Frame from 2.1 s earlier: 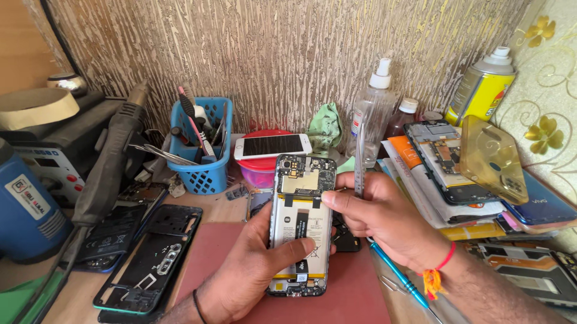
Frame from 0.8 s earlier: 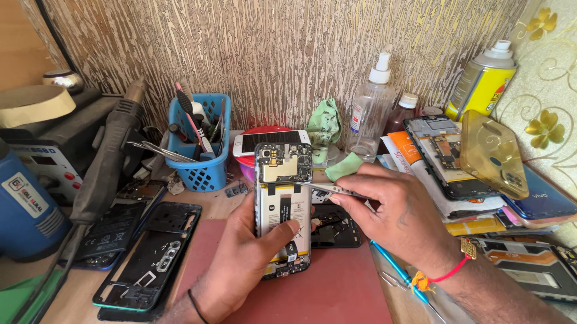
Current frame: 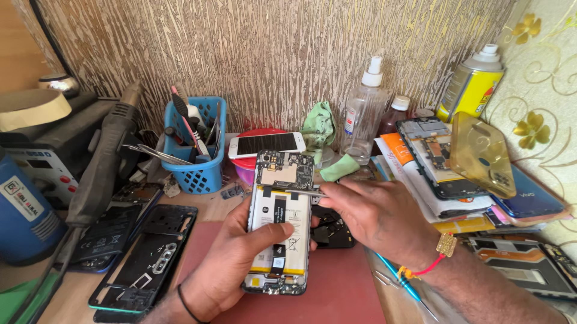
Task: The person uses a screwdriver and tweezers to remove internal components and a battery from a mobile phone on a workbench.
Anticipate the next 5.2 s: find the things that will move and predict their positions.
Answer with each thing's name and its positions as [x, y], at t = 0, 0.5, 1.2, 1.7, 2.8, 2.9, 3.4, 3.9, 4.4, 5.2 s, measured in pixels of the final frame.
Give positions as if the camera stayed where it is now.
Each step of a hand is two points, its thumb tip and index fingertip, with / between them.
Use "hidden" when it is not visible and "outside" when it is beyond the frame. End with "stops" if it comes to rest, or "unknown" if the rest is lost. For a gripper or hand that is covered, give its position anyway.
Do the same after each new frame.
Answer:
metal tweezers: [317, 193] [324, 200] [316, 190] [329, 192] [313, 194] [313, 195] [315, 194] [314, 197] [315, 200] [314, 195]
left hand: [287, 229]/[295, 200] [292, 235]/[300, 206] [288, 222]/[295, 206] [282, 215]/[292, 202] [287, 220]/[295, 210] [287, 220]/[295, 207] [287, 214]/[298, 210] stops
right hand: [329, 206]/[322, 183] [332, 207]/[335, 220] [324, 200]/[325, 194] [330, 204]/[334, 189] [327, 207]/[322, 188] [326, 208]/[324, 192] [331, 206]/[325, 194] [329, 202]/[327, 195] [318, 211]/[323, 198] [333, 205]/[321, 187]

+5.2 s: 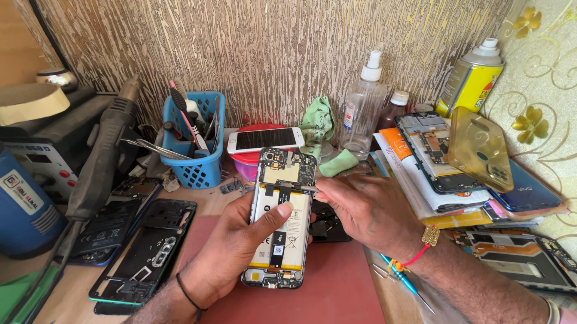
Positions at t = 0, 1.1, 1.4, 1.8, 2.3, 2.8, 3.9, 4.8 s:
metal tweezers: [313, 189] [320, 188] [318, 189] [314, 192] [313, 194] [313, 194] [325, 193] [321, 199]
right hand: [332, 199]/[320, 181] [325, 199]/[329, 183] [325, 199]/[326, 185] [323, 200]/[321, 188] [323, 200]/[317, 197] [323, 195]/[333, 215] [322, 203]/[314, 203] [321, 207]/[322, 195]

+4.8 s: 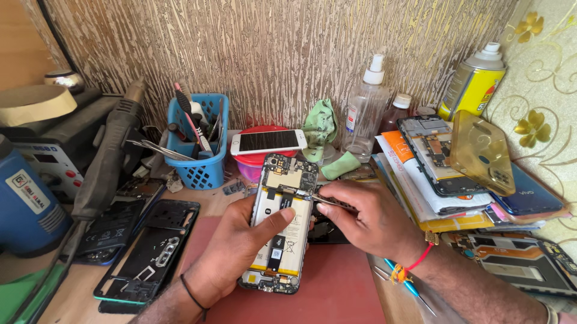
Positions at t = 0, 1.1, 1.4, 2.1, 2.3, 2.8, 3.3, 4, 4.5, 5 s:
metal tweezers: [323, 200] [320, 198] [326, 201] [319, 194] [330, 199] [326, 201] [322, 194] [346, 187] [345, 144] [264, 53]
right hand: [322, 208]/[324, 196] [324, 209]/[327, 213] [323, 212]/[328, 207] [325, 201]/[323, 194] [322, 209]/[329, 201] [322, 210]/[328, 206] [325, 205]/[323, 209] [352, 171]/[344, 185] [354, 152]/[331, 158] [263, 61]/[273, 90]

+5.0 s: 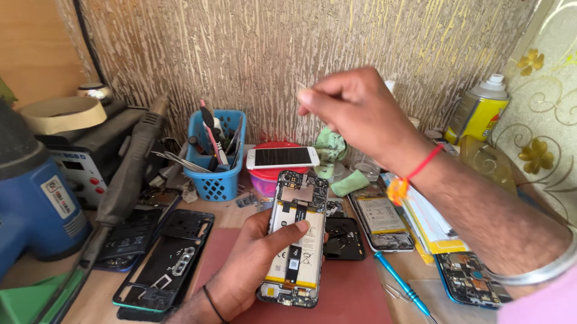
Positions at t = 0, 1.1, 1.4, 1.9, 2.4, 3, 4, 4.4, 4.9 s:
opened phone with exposed battery: [295, 238] [298, 248] [298, 242] [304, 249] [298, 245] [296, 244] stops
metal tweezers: [305, 90] [438, 303] stops
pink toothbrush: [214, 137] [214, 137] [214, 137] [214, 137] [214, 137] [214, 137] [214, 137] [185, 131] [207, 131]
left hand: [303, 226]/[313, 223] [307, 233]/[317, 230] [309, 226]/[320, 225] [315, 238]/[323, 228] [305, 237]/[312, 227] [303, 237]/[311, 227] stops
right hand: [299, 94]/[302, 118] outside/[452, 288] [465, 306]/[457, 275] [313, 159]/[297, 144] [239, 145]/[246, 153] [236, 128]/[239, 120] [249, 134]/[223, 128] [182, 151]/[190, 101] [220, 122]/[216, 61]

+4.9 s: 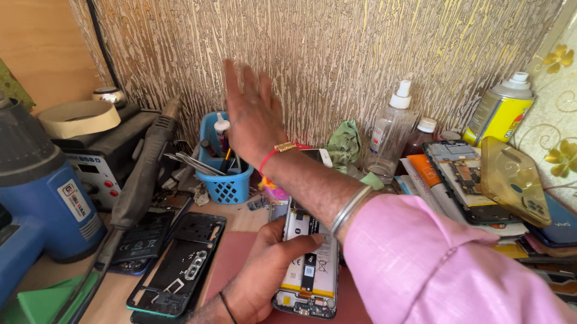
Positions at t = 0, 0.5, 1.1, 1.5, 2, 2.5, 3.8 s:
opened phone with exposed battery: [309, 252] [307, 262] [308, 262] [307, 259] [309, 258] [316, 256] [326, 306]
metal tweezers: [469, 313] [469, 313] [469, 313] [469, 313] [469, 313] [469, 313] [435, 273]
pink toothbrush: [222, 136] [257, 138] stops
left hand: [318, 239]/[322, 231] [312, 241]/[315, 228] [314, 242]/[318, 231] [316, 243]/[318, 231] [318, 242]/[320, 233] [327, 239]/[331, 231] outside/[337, 277]
right hand: [232, 125]/[228, 63] [201, 148]/[190, 136] [189, 175]/[194, 150] [203, 139]/[202, 131] [200, 130]/[212, 139] [239, 101]/[239, 109] [440, 283]/[456, 278]

